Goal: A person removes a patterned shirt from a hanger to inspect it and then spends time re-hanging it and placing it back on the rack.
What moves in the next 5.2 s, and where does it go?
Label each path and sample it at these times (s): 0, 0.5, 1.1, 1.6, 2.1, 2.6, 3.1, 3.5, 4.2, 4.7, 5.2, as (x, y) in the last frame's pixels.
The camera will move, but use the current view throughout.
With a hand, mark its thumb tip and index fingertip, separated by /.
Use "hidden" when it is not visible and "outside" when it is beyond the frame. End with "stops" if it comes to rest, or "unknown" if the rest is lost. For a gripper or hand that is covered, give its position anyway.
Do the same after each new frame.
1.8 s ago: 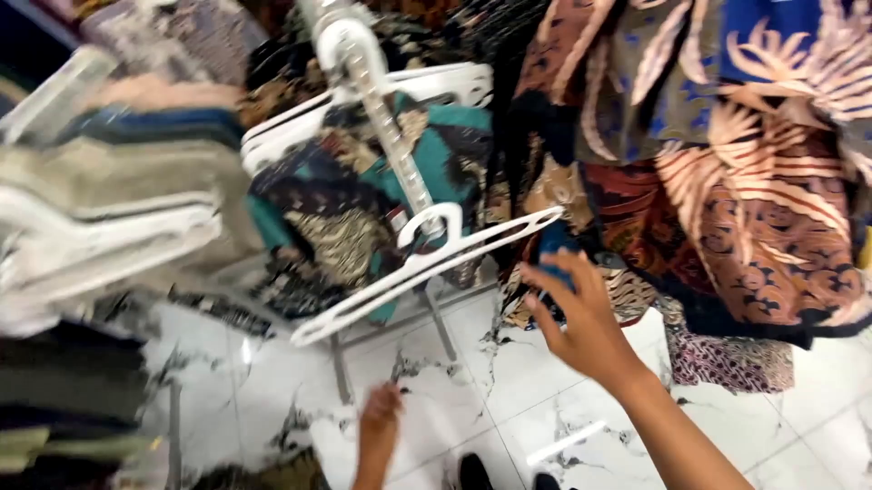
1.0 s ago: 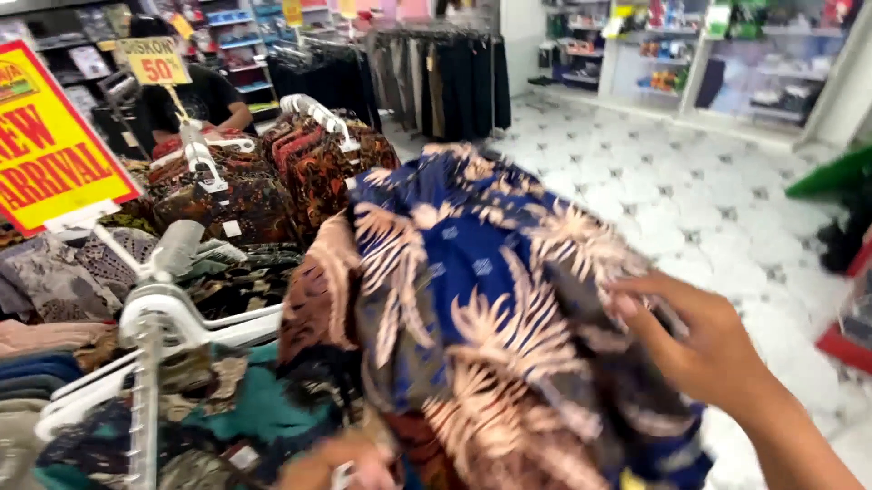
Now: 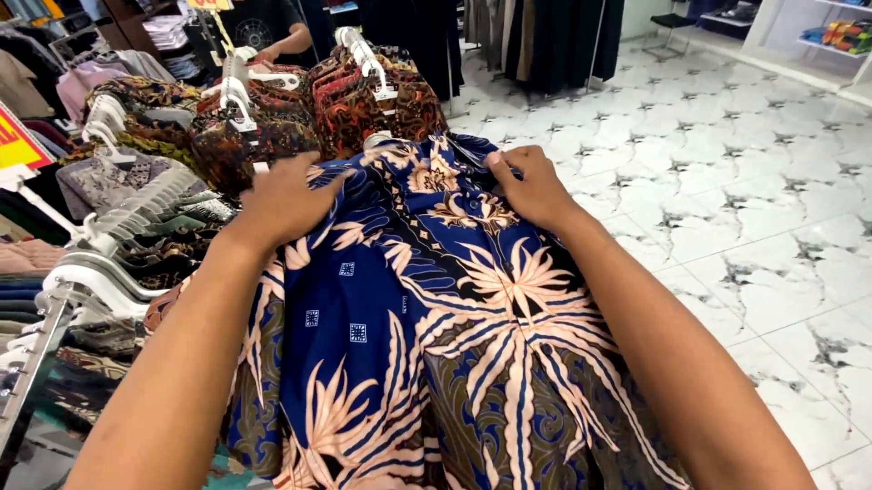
blue batik shirt with peach leaf pattern: (429, 306) (426, 304) (427, 302) (439, 302) (470, 320) (473, 405) outside outside outside outside outside
left hand: (353, 171)/(316, 160) (317, 185)/(294, 177) (336, 189)/(288, 146) (344, 200)/(337, 131) (365, 216)/(349, 194) (286, 438)/(308, 435) outside unknown
right hand: (486, 156)/(488, 165) (464, 167)/(489, 140) (458, 180)/(463, 157) (481, 203)/(494, 180) (516, 193)/(530, 164) (629, 481)/(617, 424) outside unknown

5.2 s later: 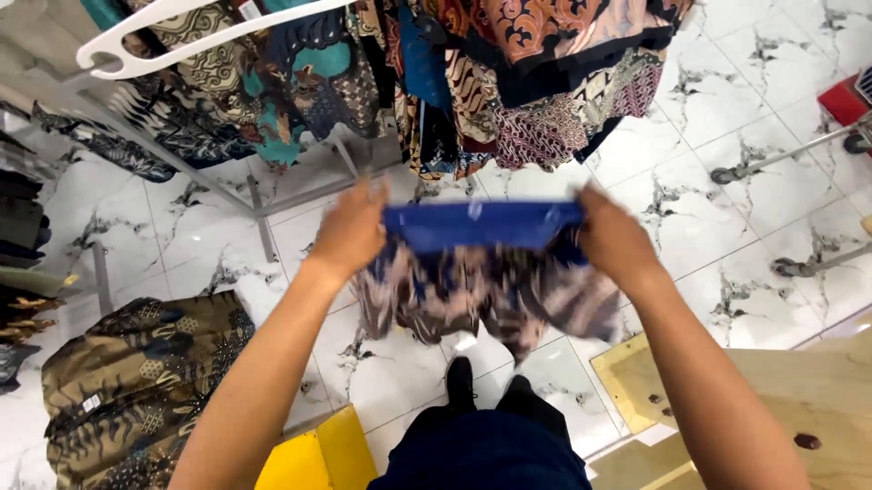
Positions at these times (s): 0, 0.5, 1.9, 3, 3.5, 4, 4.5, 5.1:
blue batik shirt with peach leaf pattern: (484, 265) (463, 326) (419, 371) (262, 303) (299, 348) (275, 283) (212, 298) (311, 357)
left hand: (375, 238)/(386, 194) (368, 338)/(370, 330) (336, 436)/(322, 431) (125, 292)/(110, 228) (230, 347)/(242, 340) (173, 361)/(207, 331) (52, 309)/(62, 258) (223, 351)/(236, 338)
right hand: (584, 237)/(571, 194) (559, 331)/(543, 332) (514, 358)/(502, 362) (385, 224)/(331, 180) (374, 328)/(366, 321) (390, 314)/(374, 314) (353, 221)/(279, 192) (381, 297)/(366, 301)

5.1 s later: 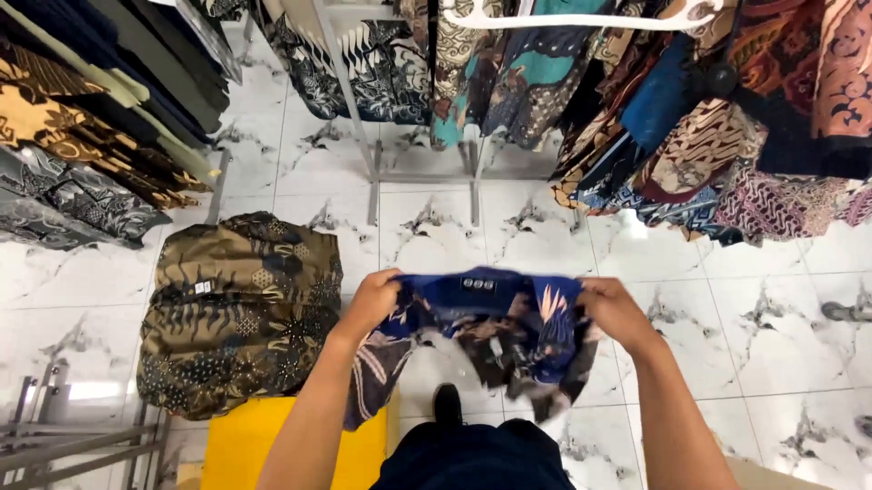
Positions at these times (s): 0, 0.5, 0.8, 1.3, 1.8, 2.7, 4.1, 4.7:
blue batik shirt with peach leaf pattern: (484, 327) (524, 323) (521, 301) (515, 228) (515, 136) (509, 110) (491, 111) (490, 135)
white plastic hanger: (579, 14) (579, 14) (579, 14) (579, 14) outside (583, 50) (533, 137) (519, 146)
left hand: (402, 290)/(414, 283) (452, 284)/(453, 285) (439, 273)/(436, 285) (450, 197)/(444, 201) (479, 102)/(474, 111) (464, 64)/(461, 76) (445, 94)/(441, 81) (457, 108)/(446, 92)
right hand: (575, 298)/(555, 296) (595, 289)/(580, 292) (612, 273)/(594, 273) (600, 208)/(588, 205) outside (660, 16)/(651, 23) (592, 114)/(583, 119) (571, 125)/(566, 132)

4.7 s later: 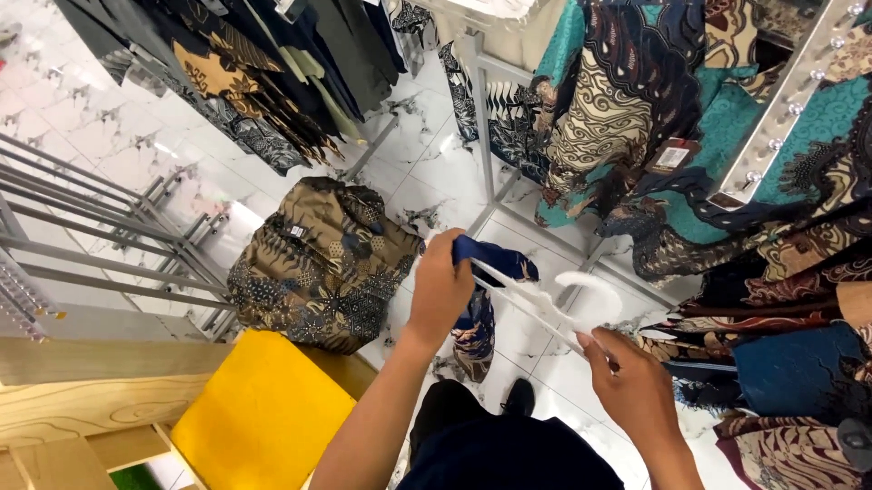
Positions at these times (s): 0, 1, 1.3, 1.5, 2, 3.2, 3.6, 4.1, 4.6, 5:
blue batik shirt with peach leaf pattern: (480, 299) (490, 298) (490, 296) (482, 290) (431, 292) (277, 417) (274, 448) (316, 415) (332, 426) (330, 434)
white plastic hanger: (548, 309) (530, 309) (536, 299) (512, 313) (514, 312) (363, 396) (361, 415) (364, 376) (370, 364) (375, 373)
left hand: (462, 255)/(464, 232) (448, 240)/(452, 218) (482, 271)/(494, 245) (459, 246)/(465, 224) (481, 297)/(489, 271) (307, 414)/(316, 376) (291, 441)/(301, 402) (280, 418)/(287, 381) (296, 399)/(315, 361) (304, 399)/(316, 366)
right hand: (584, 344)/(585, 341) (569, 350)/(571, 339) (562, 335)/(569, 321) (553, 342)/(554, 330) (512, 325)/(523, 307) (301, 431)/(322, 409) (329, 458)/(326, 435) (419, 439)/(415, 415) (438, 441)/(443, 414) (450, 456)/(450, 421)

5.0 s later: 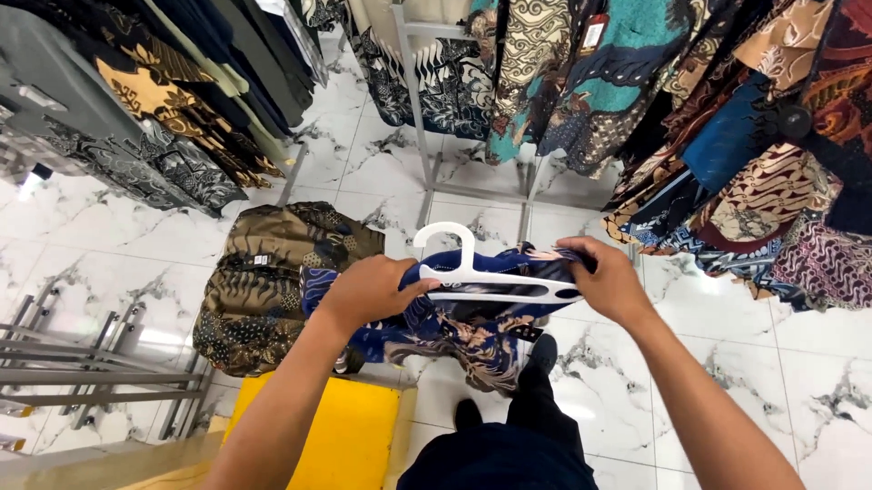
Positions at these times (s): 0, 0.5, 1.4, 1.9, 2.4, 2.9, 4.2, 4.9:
blue batik shirt with peach leaf pattern: (461, 313) (462, 280) (574, 207) (674, 94) (648, 55) (648, 50) (612, 128) (599, 146)
white plastic hanger: (454, 278) (453, 247) (584, 175) (665, 44) (642, 17) (638, 22) (636, 42) (636, 42)
left hand: (432, 279)/(414, 271) (434, 248)/(416, 247) (591, 156)/(553, 162) (659, 10)/(636, 7) outside/(594, 17) outside/(616, 0) (578, 152)/(573, 155) (587, 206)/(586, 190)
right hand: (573, 267)/(558, 244) (571, 259)/(570, 241) (621, 176)/(628, 164) (717, 38)/(732, 35) outside outside/(702, 10) (580, 179)/(576, 181) (602, 226)/(600, 236)

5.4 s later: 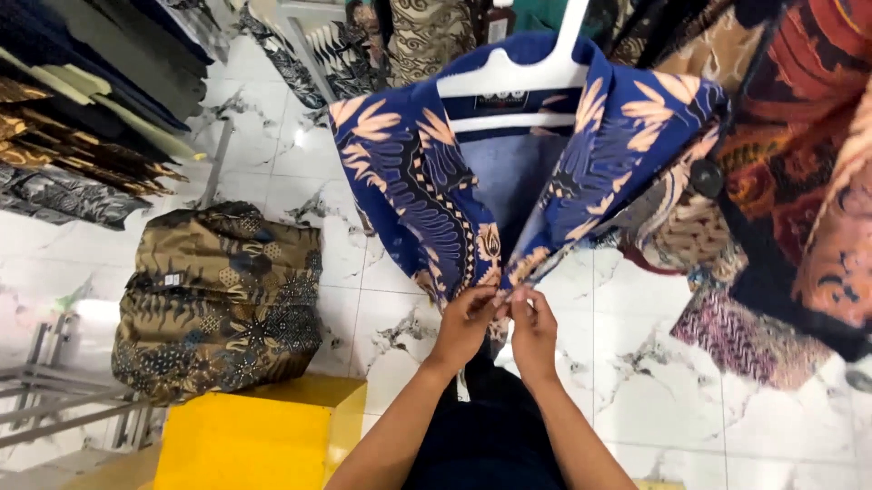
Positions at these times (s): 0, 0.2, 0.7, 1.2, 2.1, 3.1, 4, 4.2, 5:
blue batik shirt with peach leaf pattern: (504, 177) (511, 182) (500, 196) (497, 212) (545, 243) (500, 177) (515, 239) (537, 264) (479, 273)
left hand: (498, 300)/(500, 289) (500, 313)/(506, 306) (481, 335)/(490, 326) (470, 279)/(465, 265) (547, 346)/(540, 331) (490, 278)/(494, 263) (516, 390)/(517, 364) (548, 432)/(545, 395) (472, 420)/(483, 387)
right hand: (523, 293)/(514, 285) (517, 292)/(512, 293) (515, 315)/(514, 310) (505, 338)/(502, 332) (570, 335)/(565, 328) (491, 280)/(494, 273) (515, 386)/(516, 372) (548, 425)/(547, 401) (493, 403)/(488, 407)

